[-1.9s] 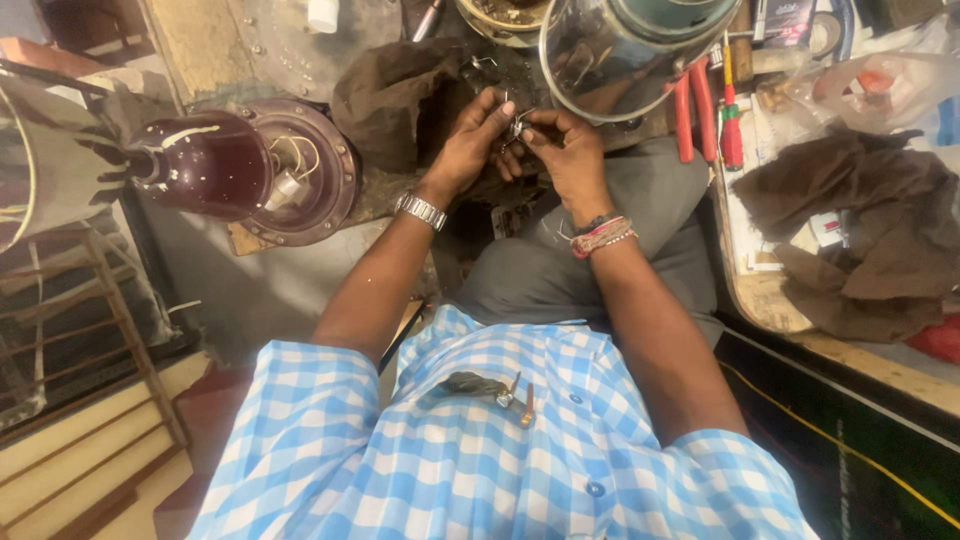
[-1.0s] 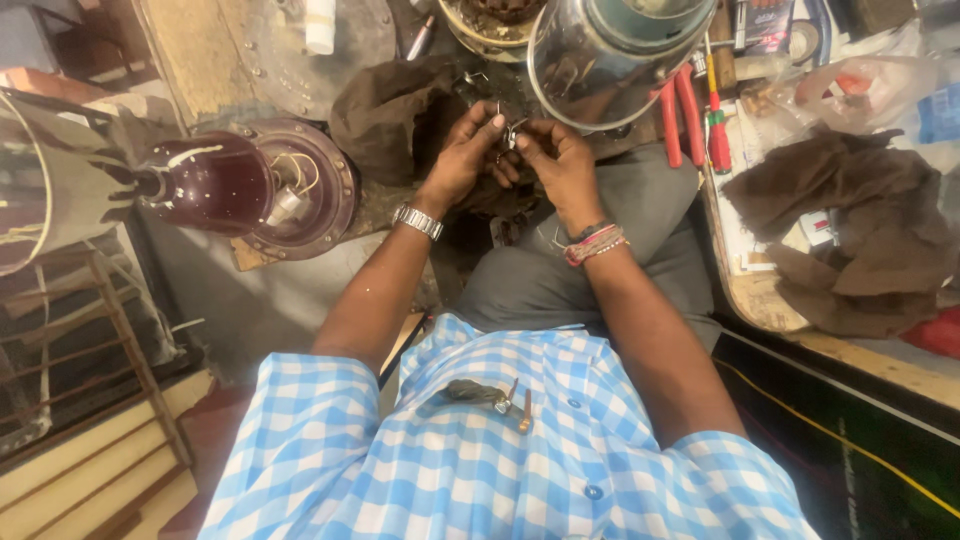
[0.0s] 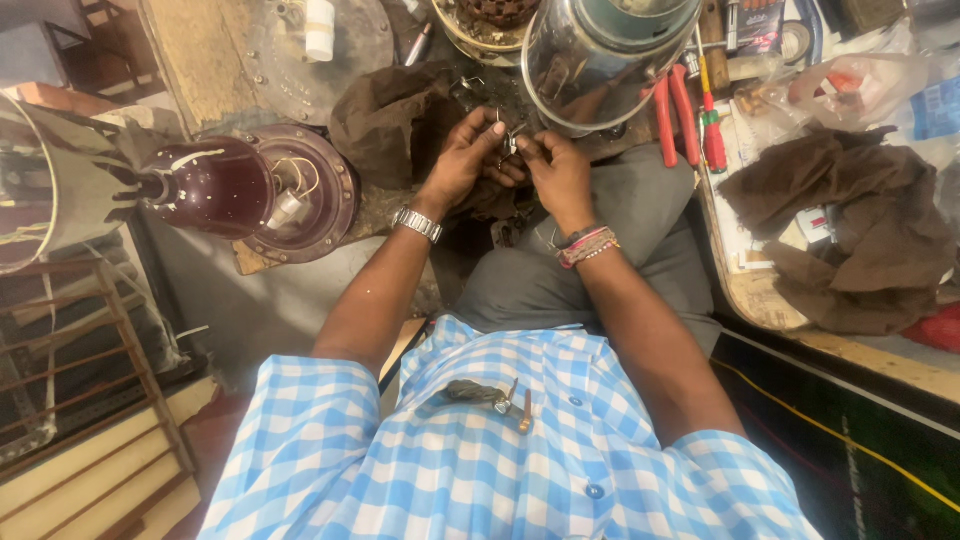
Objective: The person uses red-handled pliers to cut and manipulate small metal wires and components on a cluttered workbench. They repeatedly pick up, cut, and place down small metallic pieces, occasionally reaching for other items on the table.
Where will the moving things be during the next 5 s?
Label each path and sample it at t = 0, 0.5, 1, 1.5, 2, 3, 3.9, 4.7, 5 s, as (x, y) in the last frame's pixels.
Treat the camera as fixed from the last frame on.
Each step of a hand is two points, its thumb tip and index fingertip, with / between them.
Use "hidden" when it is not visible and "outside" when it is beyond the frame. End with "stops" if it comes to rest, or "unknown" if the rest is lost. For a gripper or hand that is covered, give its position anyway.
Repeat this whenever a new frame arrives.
red-handled pliers: (674, 99) (674, 99) (674, 99) (674, 99) (674, 99) (658, 76) outside (720, 150) (721, 180)
small metal component with wires: (510, 144) (507, 145) (507, 138) (507, 132) (532, 90) (528, 94) (529, 96) (536, 94) (547, 79)
lamp with clear glass shade: (606, 54) (606, 54) (607, 48) (617, 33) outside (606, 7) stops
left hand: (500, 127)/(507, 126) (499, 126)/(506, 128) (495, 118)/(503, 118) (498, 112)/(507, 114) (519, 70)/(526, 71) (519, 61)/(526, 76) (517, 64)/(528, 75) (526, 61)/(539, 55) (530, 47)/(553, 62)
right hand: (520, 143)/(525, 148) (517, 148)/(520, 137) (564, 124)/(596, 113) (567, 99)/(572, 116) (596, 8)/outside (634, 136)/(663, 119) (737, 11)/(720, 1) (673, 289)/(676, 226) (677, 302)/(664, 247)

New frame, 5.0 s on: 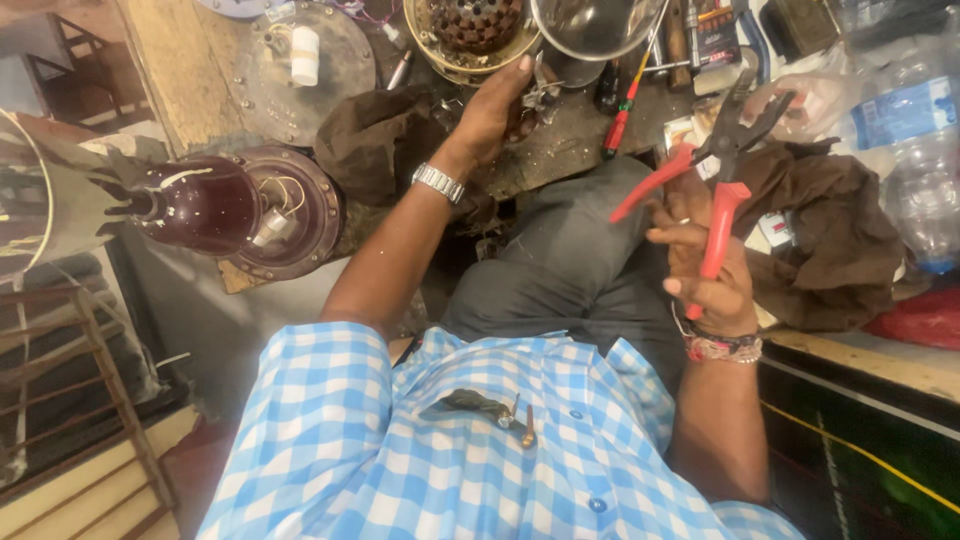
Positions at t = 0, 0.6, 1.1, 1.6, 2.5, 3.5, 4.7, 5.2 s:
red-handled pliers: (711, 171) (645, 197) (609, 191) (587, 183) (596, 173) (581, 183) (571, 181) (591, 163)
left hand: (524, 63)/(545, 78) (525, 59)/(535, 70) (535, 62)/(551, 49) (541, 76)/(544, 80) (539, 74)/(552, 56) (538, 73)/(553, 62) (539, 77)/(537, 84) (542, 76)/(544, 79)
right hand: (675, 292)/(660, 238) (645, 283)/(632, 258) (628, 269)/(596, 237) (632, 241)/(580, 219) (609, 239)/(602, 185) (602, 249)/(572, 205) (615, 231)/(560, 209) (606, 222)/(613, 167)

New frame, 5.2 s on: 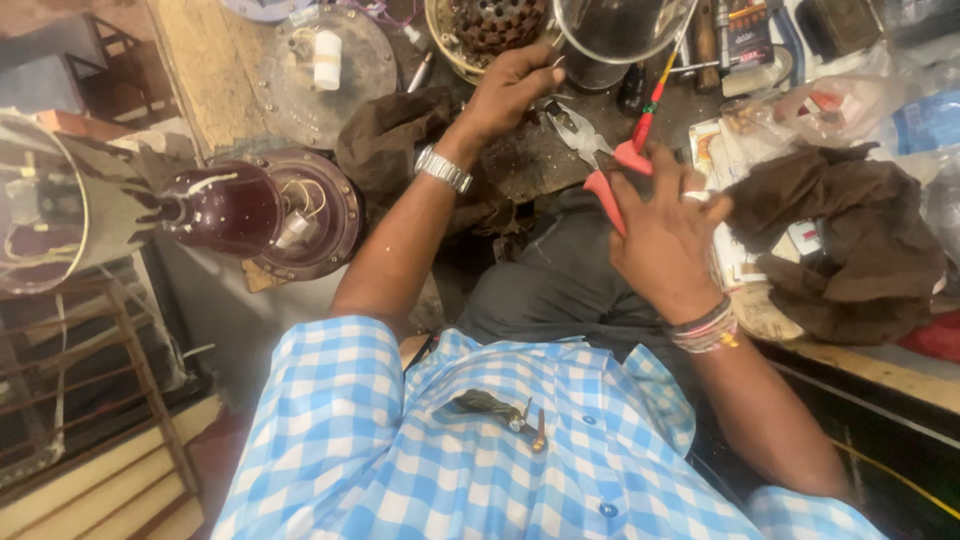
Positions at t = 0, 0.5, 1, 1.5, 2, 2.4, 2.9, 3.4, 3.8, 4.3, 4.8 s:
red-handled pliers: (606, 166) (586, 188) (608, 172) (599, 187) (602, 185) (594, 196) (600, 187) (593, 195) (607, 175) (587, 192) (592, 187)
left hand: (558, 77)/(560, 80) (556, 77)/(556, 80) (566, 76)/(571, 59) (564, 74)/(550, 84) (568, 77)/(577, 74) (562, 72)/(571, 71) (567, 81)/(556, 91) (565, 76)/(574, 72) (571, 78)/(585, 61) (556, 77)/(572, 68) (558, 82)/(558, 84)
right hand: (621, 226)/(629, 170) (630, 241)/(573, 217) (614, 232)/(616, 177) (623, 239)/(588, 209) (616, 243)/(584, 216) (618, 252)/(582, 209) (611, 242)/(606, 193) (633, 249)/(577, 221) (605, 240)/(604, 189) (620, 250)/(575, 222) (632, 240)/(582, 221)

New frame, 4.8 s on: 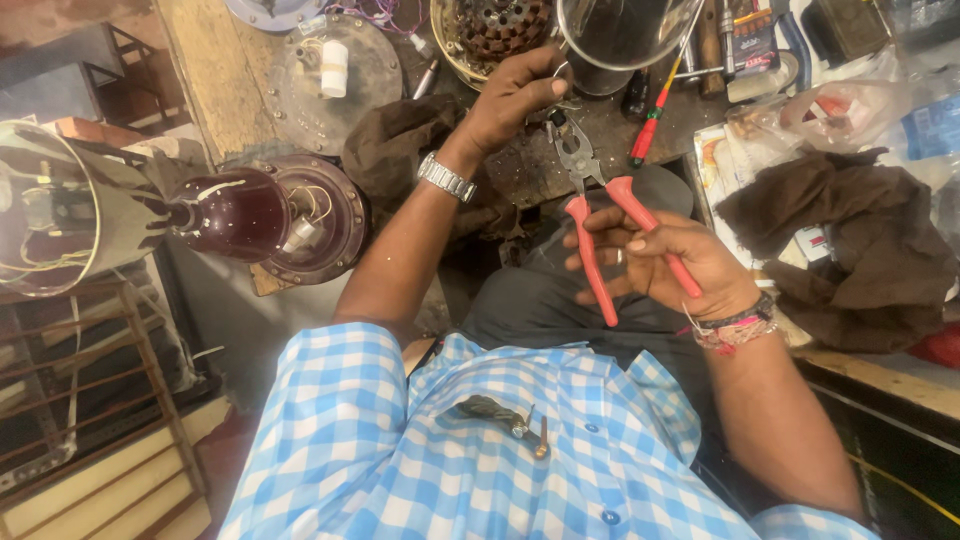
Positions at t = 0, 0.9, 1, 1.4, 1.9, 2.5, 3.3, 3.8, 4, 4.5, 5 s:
red-handled pliers: (597, 192) (615, 183) (618, 170) (598, 192) (605, 192) (619, 180) (616, 160) (605, 163) (608, 164) (634, 166) (611, 176)
small metal component with wires: (555, 116) (549, 125) (548, 108) (553, 110) (557, 114) (557, 98) (539, 103) (540, 107) (541, 111) (552, 141) (540, 120)
left hand: (562, 87)/(563, 89) (571, 89)/(563, 100) (563, 80)/(575, 68) (567, 81)/(576, 79) (576, 84)/(564, 94) (557, 62)/(557, 72) (536, 63)/(546, 88) (543, 59)/(554, 93) (547, 58)/(563, 87) (580, 97)/(574, 134) (556, 62)/(564, 100)
right hand: (637, 245)/(587, 226) (632, 229)/(629, 165) (626, 236)/(622, 172) (620, 248)/(584, 207) (628, 256)/(591, 205) (627, 244)/(622, 181) (622, 223)/(621, 161) (603, 227)/(607, 164) (614, 222)/(613, 162) (663, 195)/(637, 159) (620, 221)/(618, 179)

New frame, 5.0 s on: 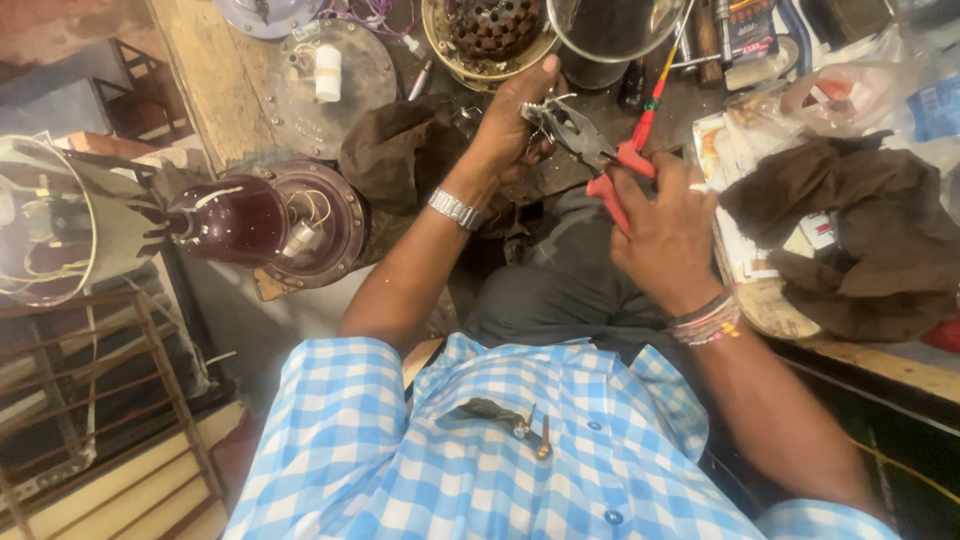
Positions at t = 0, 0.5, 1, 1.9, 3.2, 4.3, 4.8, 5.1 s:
red-handled pliers: (610, 170) (604, 168) (622, 146) (605, 167) (613, 156) (609, 158) (627, 138) (612, 162)
right hand: (620, 215)/(617, 172) (610, 224)/(608, 170) (644, 200)/(629, 149) (618, 222)/(607, 172) (639, 204)/(619, 155) (631, 202)/(616, 160) (650, 170)/(633, 140) (632, 205)/(612, 161)

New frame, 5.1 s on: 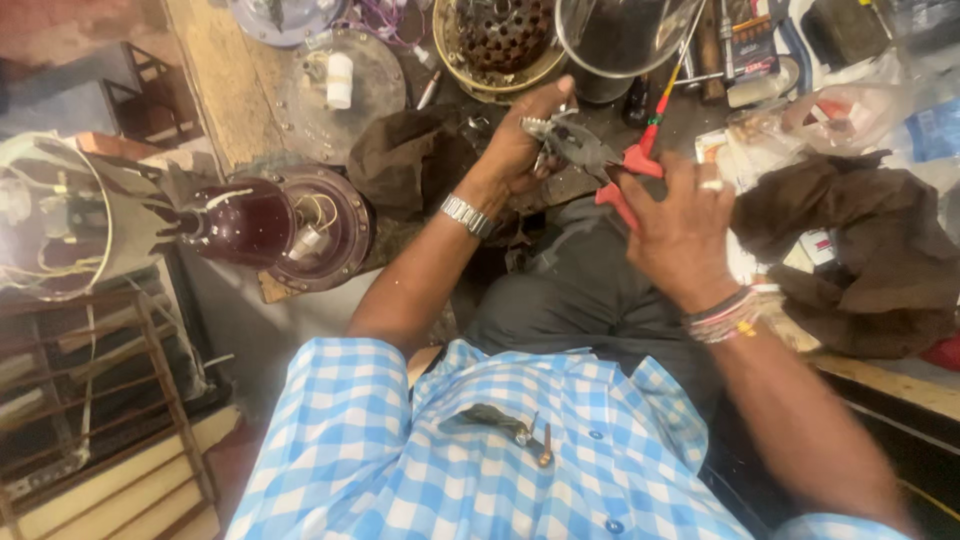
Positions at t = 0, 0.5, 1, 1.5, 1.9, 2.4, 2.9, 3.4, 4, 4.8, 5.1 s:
red-handled pliers: (619, 174) (619, 177) (625, 178) (629, 174) (639, 164) (676, 167) (635, 219) (612, 215) (624, 205) (605, 211) (613, 204)
small metal component with wires: (540, 131) (545, 124) (547, 125) (548, 122) (554, 131) (554, 98) (557, 104) (555, 132) stops
left hand: (564, 79)/(569, 110) (567, 77)/(570, 112) (572, 78)/(577, 110) (568, 73)/(573, 100) (578, 83)/(580, 118) (552, 51)/(557, 83) (564, 56)/(547, 87) (579, 91)/(575, 104) (583, 100)/(578, 113) (564, 91)/(581, 73) (571, 91)/(588, 86)
right hand: (639, 217)/(621, 173) (639, 224)/(626, 186) (636, 223)/(628, 185) (639, 215)/(631, 176) (656, 204)/(642, 175) (671, 229)/(675, 162) (645, 284)/(621, 235) (654, 268)/(602, 230) (656, 260)/(633, 200) (653, 256)/(595, 227) (646, 247)/(595, 222)

